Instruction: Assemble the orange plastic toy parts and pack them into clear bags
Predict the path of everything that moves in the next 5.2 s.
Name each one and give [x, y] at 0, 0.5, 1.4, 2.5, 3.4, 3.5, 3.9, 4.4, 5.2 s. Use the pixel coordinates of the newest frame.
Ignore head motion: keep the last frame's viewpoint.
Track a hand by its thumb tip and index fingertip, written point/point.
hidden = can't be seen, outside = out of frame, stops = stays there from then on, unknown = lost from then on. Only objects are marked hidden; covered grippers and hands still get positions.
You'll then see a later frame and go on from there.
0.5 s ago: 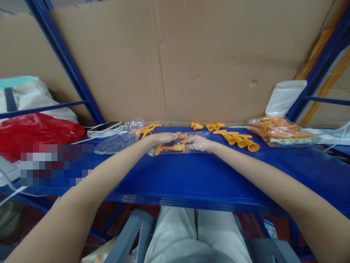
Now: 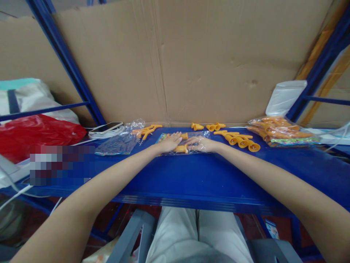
clear plastic bag with colorful header: [180, 145] [185, 144] [186, 144] [185, 144] [181, 142] [182, 142] [184, 143] [186, 145] [190, 147]
orange plastic toy horn: [227, 136] [226, 137] [223, 139] [215, 140] [218, 138] [220, 136] [214, 131] [217, 137] [205, 138]
left hand: [182, 138]/[181, 133] [183, 139]/[182, 133] [184, 137]/[184, 134] [182, 137]/[183, 135] [178, 135]/[178, 135] [178, 135]/[178, 135] [180, 136]/[179, 133] [180, 134]/[181, 132] [186, 136]/[186, 139]
right hand: [186, 149]/[184, 149] [206, 145]/[202, 142] [228, 147]/[219, 141] [219, 138]/[210, 133] [227, 134]/[223, 134] [229, 133]/[226, 132] [223, 132]/[220, 131] [227, 136]/[223, 137] [212, 141]/[212, 143]

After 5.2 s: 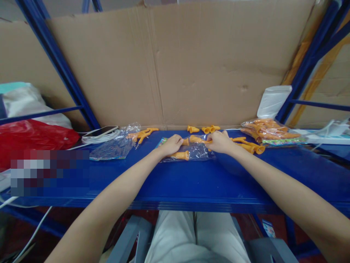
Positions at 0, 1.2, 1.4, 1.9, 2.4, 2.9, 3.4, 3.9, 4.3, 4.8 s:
orange plastic toy horn: [201, 140] [200, 140] [201, 140] [200, 141] [199, 144] [199, 145] [195, 145] [192, 145] [187, 145] [186, 145]
left hand: [182, 139]/[182, 142] [186, 138]/[189, 137] [190, 135]/[192, 136] [191, 137]/[192, 138] [194, 140]/[194, 143] [195, 142]/[197, 143] unknown
right hand: [208, 143]/[208, 145] [207, 142]/[206, 143] [207, 141]/[205, 142] [204, 142]/[203, 142] [205, 145]/[204, 145] [204, 146]/[204, 146] [200, 146]/[199, 144] [207, 148]/[204, 148] [203, 150]/[199, 150] [202, 151]/[195, 144]

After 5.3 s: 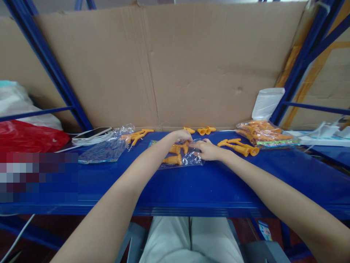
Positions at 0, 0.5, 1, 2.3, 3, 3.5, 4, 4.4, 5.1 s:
left hand: [191, 142]/[191, 144] [173, 149]/[180, 138] [177, 149]/[176, 140] [179, 160]/[174, 159] [175, 152]/[171, 156] [165, 148]/[166, 147] [152, 142]/[159, 141] [151, 142]/[157, 142] [158, 147]/[160, 143]
right hand: [194, 153]/[186, 147] [194, 154]/[187, 147] [194, 154]/[187, 149] [184, 152]/[178, 156] [189, 150]/[183, 152] [196, 149]/[189, 150] [207, 142]/[200, 143] [224, 145]/[225, 145] [195, 148]/[191, 147]

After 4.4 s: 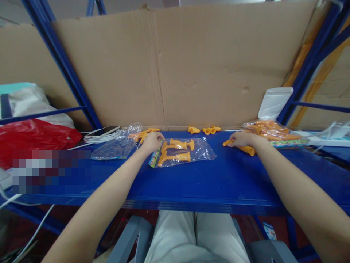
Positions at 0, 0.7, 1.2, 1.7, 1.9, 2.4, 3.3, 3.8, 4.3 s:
orange plastic toy horn: [183, 144] [183, 144] [190, 146] [190, 146] [190, 146] [190, 145] [192, 145] [192, 145] [189, 143]
left hand: [157, 140]/[164, 140] [164, 146]/[166, 141] [174, 146]/[174, 140] [178, 152]/[174, 139] [178, 151]/[175, 141] [177, 151]/[174, 148] stops
right hand: [229, 144]/[230, 144] [201, 147]/[197, 146] [195, 152]/[189, 144] [193, 149]/[191, 144] [192, 148]/[190, 143] [192, 148]/[193, 146] [201, 151]/[203, 150] [199, 150]/[204, 151] [204, 147]/[199, 147]

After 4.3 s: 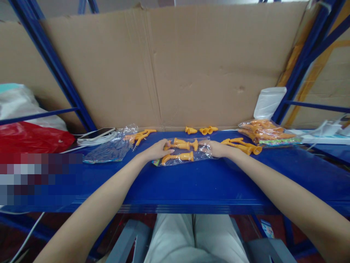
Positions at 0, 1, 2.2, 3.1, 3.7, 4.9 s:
orange plastic toy horn: [238, 147] [226, 148] [211, 141] [200, 143] [188, 148] [186, 147]
left hand: [173, 150]/[169, 148] [171, 150]/[168, 147] [166, 147]/[164, 145] [168, 148]/[168, 143] [172, 148]/[172, 145] [172, 146]/[170, 143]
right hand: [201, 148]/[197, 148] [220, 144]/[224, 147] [214, 133]/[218, 138] [207, 139]/[208, 142] [198, 146]/[199, 146] [238, 145]/[240, 141]

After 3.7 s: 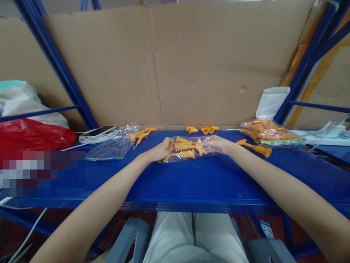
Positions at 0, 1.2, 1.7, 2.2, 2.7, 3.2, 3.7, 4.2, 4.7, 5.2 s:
orange plastic toy horn: [255, 148] [254, 146] [240, 150] [233, 134] [207, 139] [201, 140] [193, 142] [191, 142] hidden hidden
left hand: [173, 147]/[173, 144] [173, 145]/[171, 142] [170, 143]/[168, 141] [170, 142]/[168, 140] [169, 141]/[168, 140] [170, 140]/[170, 139] [174, 140]/[174, 140] [177, 140]/[175, 140] [179, 140]/[179, 135] [195, 143]/[194, 138]
right hand: [199, 145]/[200, 145] [239, 145]/[241, 141] [233, 144]/[238, 145] [232, 126]/[235, 130] [213, 133]/[212, 135] [210, 135]/[209, 135] [202, 142]/[202, 140] [200, 143]/[201, 141] [201, 146]/[200, 145] [209, 139]/[216, 153]

